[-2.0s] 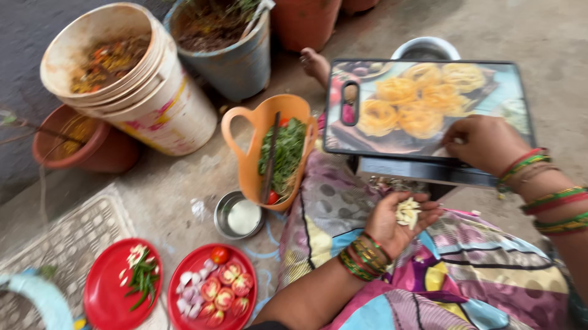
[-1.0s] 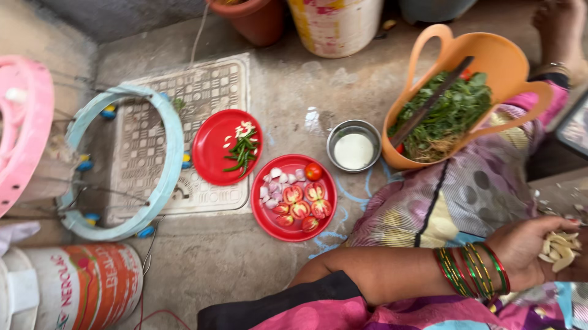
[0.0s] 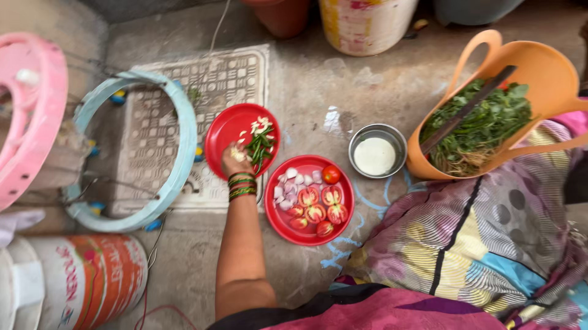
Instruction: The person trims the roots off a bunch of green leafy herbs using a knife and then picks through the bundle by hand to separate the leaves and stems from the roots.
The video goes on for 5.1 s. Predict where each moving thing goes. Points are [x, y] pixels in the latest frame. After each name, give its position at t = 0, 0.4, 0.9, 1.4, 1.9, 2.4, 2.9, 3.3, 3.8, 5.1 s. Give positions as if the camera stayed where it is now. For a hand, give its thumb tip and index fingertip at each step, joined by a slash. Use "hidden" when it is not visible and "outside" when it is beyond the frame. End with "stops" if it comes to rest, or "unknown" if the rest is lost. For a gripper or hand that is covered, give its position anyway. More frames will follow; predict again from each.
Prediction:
peeled garlic pieces: [239, 153] [249, 151] [263, 148] stops
wooden-handled knife: [467, 109] [467, 109] [467, 109] [480, 88] [469, 92] [522, 119] [556, 235] [562, 260] [576, 272] [547, 275]
bunch of leafy green herbs: [480, 126] [480, 126] [480, 126] [480, 126] [480, 126] [480, 126] [480, 126] [473, 112] [470, 117] [480, 110]
left hand: [227, 142]/[232, 140] [231, 143]/[232, 140] [385, 134]/[385, 130] [461, 120]/[457, 100] [450, 120]/[448, 97] [512, 147]/[513, 144] [488, 133]/[470, 130] [476, 148]/[438, 122] [458, 131]/[447, 121] [475, 133]/[473, 129]
right hand: [507, 246]/[505, 234] [555, 254]/[555, 243] outside outside outside [525, 236]/[538, 208] [550, 295]/[558, 269] [550, 308]/[560, 291] [553, 303]/[567, 288] [542, 308]/[555, 297]

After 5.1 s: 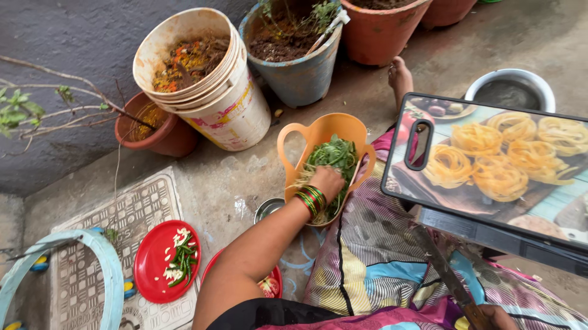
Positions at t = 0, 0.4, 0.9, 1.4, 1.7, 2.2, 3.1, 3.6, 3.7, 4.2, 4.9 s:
wooden-handled knife: [448, 278] [446, 277] [414, 265] [370, 241] [370, 245] [425, 277] outside outside outside outside outside
bunch of leafy green herbs: [333, 165] [313, 154] [317, 151] [320, 141] [337, 139] [418, 116] outside outside outside outside outside
orange plastic basket: [328, 163] [313, 162] [309, 158] [318, 160] [335, 165] stops
left hand: [336, 185]/[334, 181] [313, 174]/[319, 159] [315, 156]/[322, 141] [308, 142]/[309, 120] [316, 125]/[318, 100] [361, 148]/[363, 100] outside outside outside outside outside
right hand: [460, 311]/[466, 294] [459, 313]/[465, 297] [420, 300]/[430, 279] [386, 275]/[395, 256] [376, 264]/[389, 262] [425, 306]/[434, 292] outside outside outside outside outside

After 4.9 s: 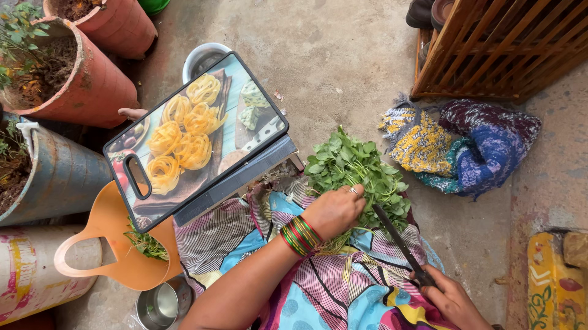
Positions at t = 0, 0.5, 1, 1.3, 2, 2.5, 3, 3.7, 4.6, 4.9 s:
wooden-handled knife: [404, 249] [417, 254] [427, 250] [423, 251] [403, 243] [399, 235] [391, 223] [383, 219] [436, 194] [441, 192]
bunch of leafy green herbs: [357, 182] [372, 187] [371, 184] [371, 182] [374, 186] [377, 185] [376, 185] [376, 187] [372, 181] [374, 177]
left hand: [358, 216]/[354, 208] [383, 220]/[379, 217] [385, 223]/[385, 216] [383, 211]/[382, 207] [378, 212]/[372, 206] [383, 215]/[379, 207] [380, 213]/[376, 206] [370, 201]/[365, 198] [389, 225]/[378, 208] [390, 221]/[379, 197]
right hand: [427, 289]/[415, 272] [432, 280]/[422, 278] [433, 278]/[434, 274] [425, 279]/[433, 278] [409, 275]/[413, 263] [402, 269]/[414, 257] [390, 255]/[400, 247] [383, 252]/[394, 247] [416, 216]/[422, 207] [422, 211]/[427, 201]

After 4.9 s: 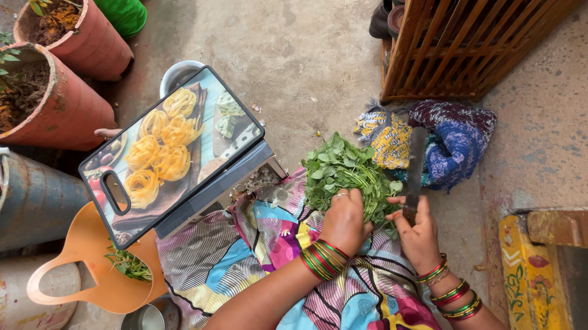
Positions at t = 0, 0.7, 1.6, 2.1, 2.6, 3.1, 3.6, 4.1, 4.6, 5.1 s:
wooden-handled knife: [413, 191] [397, 195] [385, 214] [388, 213] [362, 141] [337, 74] [328, 108] [324, 105] [335, 94] [323, 97]
bunch of leafy green herbs: [350, 182] [344, 185] [342, 189] [350, 187] [383, 116] [302, 61] [291, 108] [289, 100] [286, 88] [289, 99]
left hand: [368, 223]/[356, 201] [342, 205]/[338, 200] [347, 221]/[339, 210] [369, 232]/[357, 211] [393, 178]/[384, 156] [323, 83]/[311, 69] [299, 118]/[289, 119] [289, 98]/[291, 95] [289, 97]/[293, 93] [285, 100]/[290, 99]
right hand: [397, 211]/[400, 201] [384, 222]/[385, 210] [377, 231]/[372, 222] [379, 234]/[375, 216] [400, 169]/[406, 140] [328, 94]/[325, 75] [322, 117]/[323, 114] [316, 116]/[318, 114] [325, 105]/[326, 97] [316, 114]/[311, 104]

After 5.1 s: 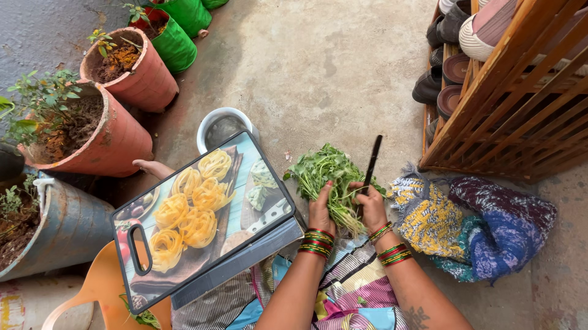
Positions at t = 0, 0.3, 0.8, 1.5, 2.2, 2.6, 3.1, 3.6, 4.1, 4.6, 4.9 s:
wooden-handled knife: [367, 181] [356, 183] [353, 152] [361, 186] [333, 235] stops
bunch of leafy green herbs: [331, 180] [331, 176] [333, 177] [322, 268] [277, 323] outside [261, 328] outside [260, 326] outside outside
left hand: [327, 185]/[331, 182] [340, 192]/[339, 187] [349, 194]/[348, 184] [311, 316]/[327, 287] outside outside outside outside outside outside/[275, 324] outside/[265, 323]
right hand: [357, 197]/[353, 185] [351, 202]/[344, 188] [351, 195]/[349, 187] [353, 203]/[354, 194] outside outside outside outside outside outside/[247, 325] outside

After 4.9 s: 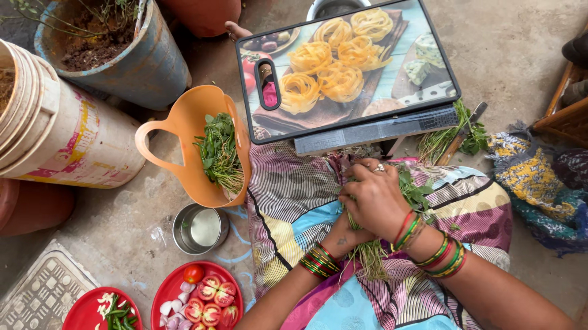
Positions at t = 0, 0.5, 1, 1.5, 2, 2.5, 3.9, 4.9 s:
bunch of leafy green herbs: [367, 213] [377, 214] [376, 202] [365, 210] [365, 214] [365, 216] [383, 209] [377, 210]
left hand: [379, 235]/[375, 197] [385, 238]/[381, 197] [356, 208]/[371, 216] [367, 230]/[374, 210] [377, 239]/[378, 211] [381, 241]/[380, 213] [384, 243]/[381, 209] [387, 246]/[386, 214]
right hand: [341, 200]/[346, 193] [342, 207]/[350, 194] [430, 175]/[445, 148] [368, 195]/[374, 184] [371, 208]/[369, 203] [378, 207]/[368, 202] [440, 160]/[435, 156] [402, 193]/[390, 189]

